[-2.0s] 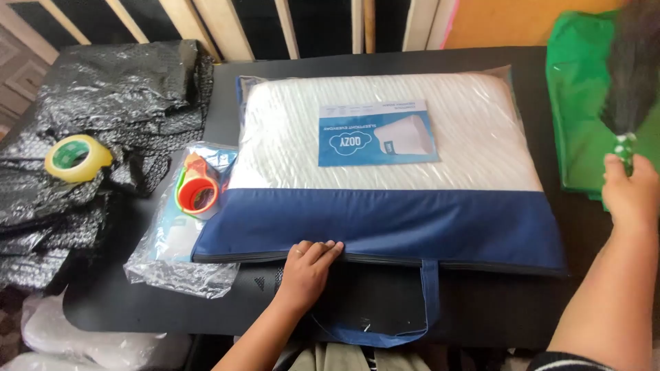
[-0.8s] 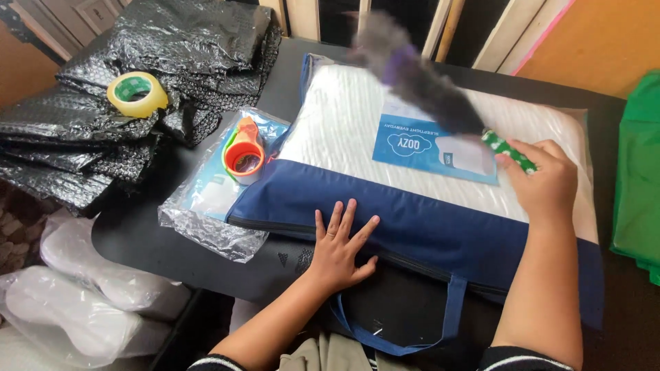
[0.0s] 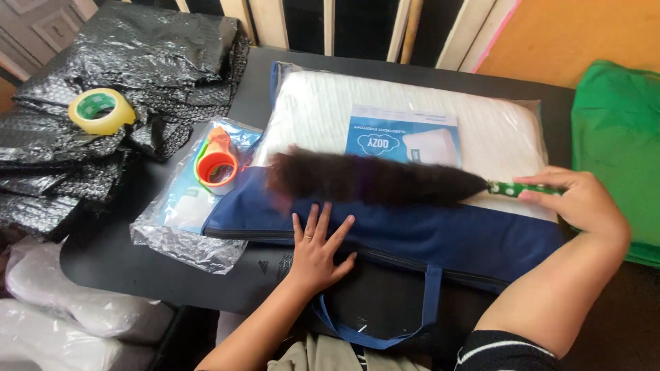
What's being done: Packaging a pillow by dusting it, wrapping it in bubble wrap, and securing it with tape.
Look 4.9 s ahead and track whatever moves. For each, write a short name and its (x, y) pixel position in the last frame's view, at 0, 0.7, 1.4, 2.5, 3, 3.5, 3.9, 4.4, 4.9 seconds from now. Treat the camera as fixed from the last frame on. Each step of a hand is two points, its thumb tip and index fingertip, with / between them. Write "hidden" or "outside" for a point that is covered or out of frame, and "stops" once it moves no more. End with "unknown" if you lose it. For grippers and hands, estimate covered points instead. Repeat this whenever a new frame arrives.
pillow in blue carry bag: (392, 177) (393, 178) (397, 172) (406, 178) (402, 175) (401, 175) (401, 176) (392, 176) (419, 178)
feather duster: (397, 180) (424, 164) (462, 104) (529, 134) (469, 173) (459, 171) (583, 142) (573, 151) (592, 131)
left hand: (354, 253)/(352, 219) (351, 195)/(340, 166) (352, 200)/(340, 169) (348, 199)/(337, 170) (348, 199)/(336, 169) (347, 201)/(336, 170) (345, 203)/(335, 171) (250, 202)/(225, 189) (221, 180)/(227, 192)
right hand: (521, 191)/(516, 175) (538, 203)/(544, 191) (542, 170)/(556, 164) (619, 220)/(618, 224) (588, 224)/(587, 224) (584, 219)/(581, 219) (612, 216)/(617, 228) (544, 209)/(534, 214) (614, 215)/(589, 196)

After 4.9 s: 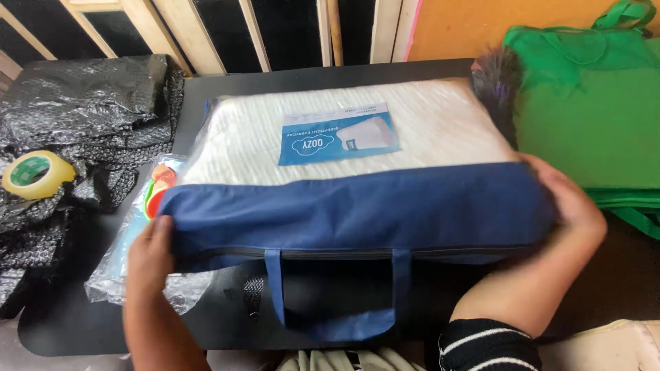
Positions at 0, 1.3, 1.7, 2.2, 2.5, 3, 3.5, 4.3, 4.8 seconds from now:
pillow in blue carry bag: (356, 175) (345, 103) (345, 111) (354, 156) (347, 158) (349, 160) (346, 154) (340, 158) (336, 160)
feather duster: (499, 91) (499, 91) (499, 91) (499, 115) (514, 86) (291, 156) (268, 181) (316, 92) (376, 111)
left hand: (166, 218)/(177, 228) (247, 185)/(208, 164) (196, 192)/(200, 186) (208, 218)/(198, 206) (312, 224)/(297, 191) (313, 230)/(296, 195) (313, 232)/(296, 201) (311, 229)/(295, 198) (309, 228)/(294, 199)
right hand: (543, 170)/(521, 157) (469, 163)/(488, 134) (485, 168)/(490, 159) (504, 192)/(507, 189) (531, 155)/(541, 140) (397, 170)/(395, 157) (389, 178)/(386, 164) (408, 146)/(409, 133) (486, 155)/(485, 143)

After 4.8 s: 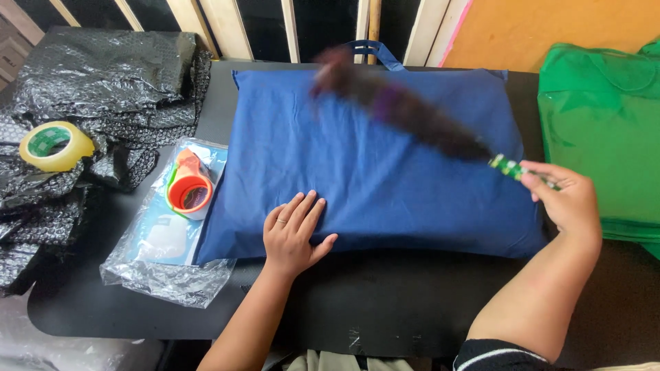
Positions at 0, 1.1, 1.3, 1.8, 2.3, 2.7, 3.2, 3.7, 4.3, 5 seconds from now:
pillow in blue carry bag: (371, 165) (374, 165) (375, 161) (377, 162) (376, 165) (377, 164) (374, 165) (373, 162) (378, 162) (443, 156)
feather duster: (421, 118) (412, 141) (468, 100) (514, 110) (463, 142) (460, 135) (507, 104) (526, 101) (553, 73) (553, 73)
left hand: (337, 233)/(323, 201) (337, 233)/(323, 202) (330, 230)/(320, 217) (296, 221)/(298, 233) (278, 225)/(289, 235) (290, 225)/(302, 232) (288, 228)/(306, 233) (290, 227)/(306, 233) (250, 206)/(239, 196) (295, 226)/(259, 190)
right hand: (523, 175)/(523, 162) (532, 178)/(530, 171) (554, 168)/(556, 161) (605, 185)/(606, 190) (587, 191)/(590, 198) (584, 188)/(589, 197) (596, 175)/(596, 192) (589, 171)/(588, 184) (541, 203)/(535, 212) (609, 215)/(613, 206)

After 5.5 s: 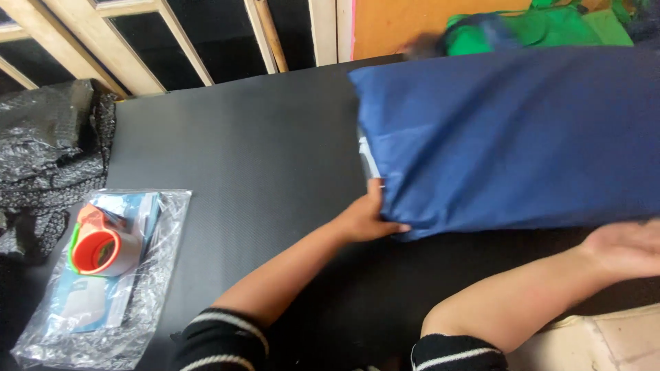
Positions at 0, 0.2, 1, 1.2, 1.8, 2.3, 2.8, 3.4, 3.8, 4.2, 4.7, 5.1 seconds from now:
pillow in blue carry bag: (526, 142) (553, 131) (518, 127) stops
black bubble wrap sheet: outside outside outside outside outside outside outside outside outside outside (352, 213) (239, 228)
left hand: (406, 230)/(385, 178) (486, 225)/(458, 180) (354, 259)/(358, 231) (217, 293)/(213, 275) outside outside outside (9, 315)/outside (3, 306)/outside (26, 302)/outside (161, 319)/(130, 294) (232, 305)/(222, 268)

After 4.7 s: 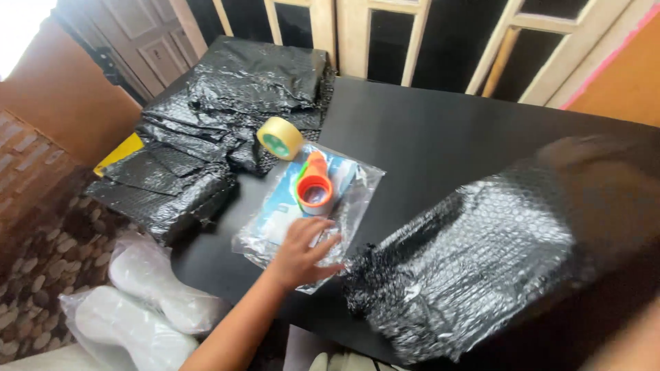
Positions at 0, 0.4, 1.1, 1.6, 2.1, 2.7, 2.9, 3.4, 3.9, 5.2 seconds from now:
black bubble wrap sheet: (485, 253) (488, 231) (497, 225) (520, 220) (511, 225) (515, 222) (475, 205) (467, 208) (466, 208) (401, 189)
orange tape dispenser: (313, 184) (313, 184) (315, 183) (281, 172) (285, 175) (285, 175) (285, 175) (285, 175) (285, 175) hidden
clear plastic bag of blue leaflets: (304, 211) (304, 211) (299, 217) (270, 205) (280, 205) (280, 205) (280, 205) (280, 205) (280, 205) hidden
left hand: (343, 267)/(338, 237) (396, 285)/(396, 250) (350, 231)/(354, 201) (310, 198)/(308, 196) (411, 239)/(410, 206) (473, 235)/(492, 214) (368, 194)/(376, 176) (442, 235)/(428, 204) (451, 224)/(449, 219) unknown
right hand: (653, 215)/(650, 218) (586, 230)/(568, 236) (521, 225)/(557, 196) (557, 226)/(570, 212) (555, 231)/(566, 209) (532, 216)/(526, 216) (544, 219)/(543, 219) (557, 227)/(566, 229) (560, 230)/(573, 231) outside

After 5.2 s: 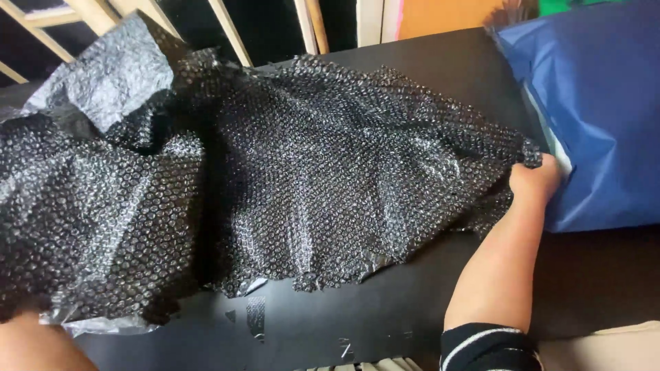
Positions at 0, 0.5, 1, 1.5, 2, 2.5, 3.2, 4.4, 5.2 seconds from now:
pillow in blue carry bag: (600, 118) (600, 118) (600, 118) (600, 118) (600, 118) (600, 118) (600, 118) outside (542, 180)
black bubble wrap sheet: (268, 180) (255, 188) (256, 196) (272, 195) (277, 209) (285, 212) (300, 201) (290, 205) (215, 226)
right hand: (526, 170)/(521, 162) (521, 172)/(517, 166) (442, 156)/(474, 127) (404, 198)/(428, 156) (439, 189)/(466, 172) (428, 178)/(439, 152) (434, 181)/(454, 150) outside unknown

